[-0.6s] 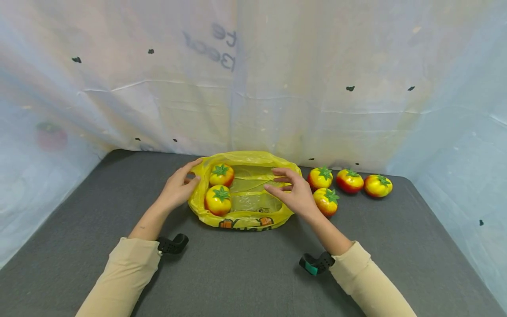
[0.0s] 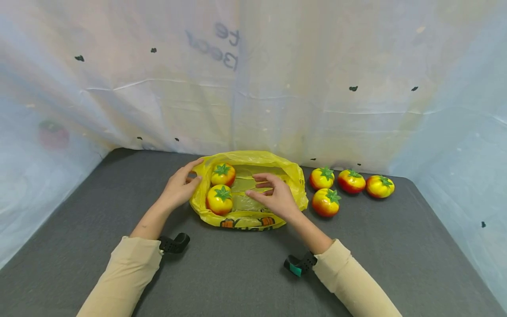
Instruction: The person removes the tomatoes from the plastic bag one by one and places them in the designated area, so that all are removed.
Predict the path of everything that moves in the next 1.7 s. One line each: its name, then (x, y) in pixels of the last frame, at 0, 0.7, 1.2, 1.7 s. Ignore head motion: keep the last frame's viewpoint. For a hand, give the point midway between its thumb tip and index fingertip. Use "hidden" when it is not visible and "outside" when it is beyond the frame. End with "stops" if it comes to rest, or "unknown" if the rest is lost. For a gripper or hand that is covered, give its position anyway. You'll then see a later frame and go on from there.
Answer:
right hand: (246, 185) (221, 193) (219, 197) (225, 195)

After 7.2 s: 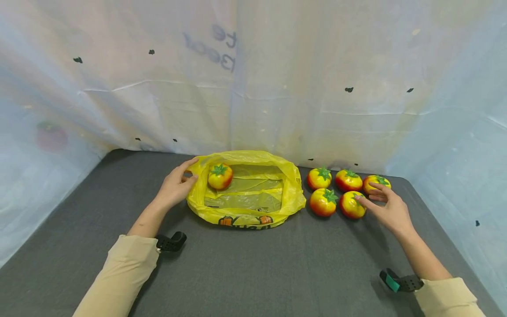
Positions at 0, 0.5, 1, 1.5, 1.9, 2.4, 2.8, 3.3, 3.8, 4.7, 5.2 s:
yellow-red tomato: (220, 177) (220, 177) (220, 177) (220, 177) (220, 177) (220, 177) (220, 177) (220, 177) (219, 178) (218, 185) (233, 185)
right hand: (362, 190) (353, 174) (328, 167) (302, 165) (281, 167) (257, 167) (239, 167) (224, 170) (215, 172) (215, 179) (230, 181)

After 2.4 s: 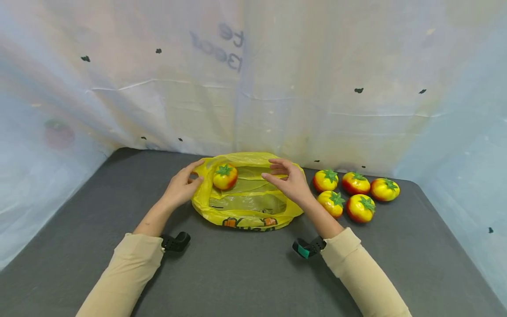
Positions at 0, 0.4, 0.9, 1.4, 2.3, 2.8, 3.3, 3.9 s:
yellow-red tomato: (225, 178) (225, 178) (225, 178) (224, 178) (223, 185) (238, 185) (258, 188) (281, 189)
right hand: (262, 168) (244, 168) (229, 170) (220, 173) (219, 180) (235, 182) (256, 183) (279, 186)

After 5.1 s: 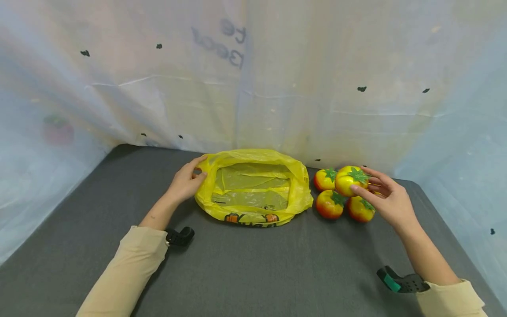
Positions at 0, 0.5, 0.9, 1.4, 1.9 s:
yellow-red tomato: hidden (374, 191) (389, 196) (394, 205) (392, 213)

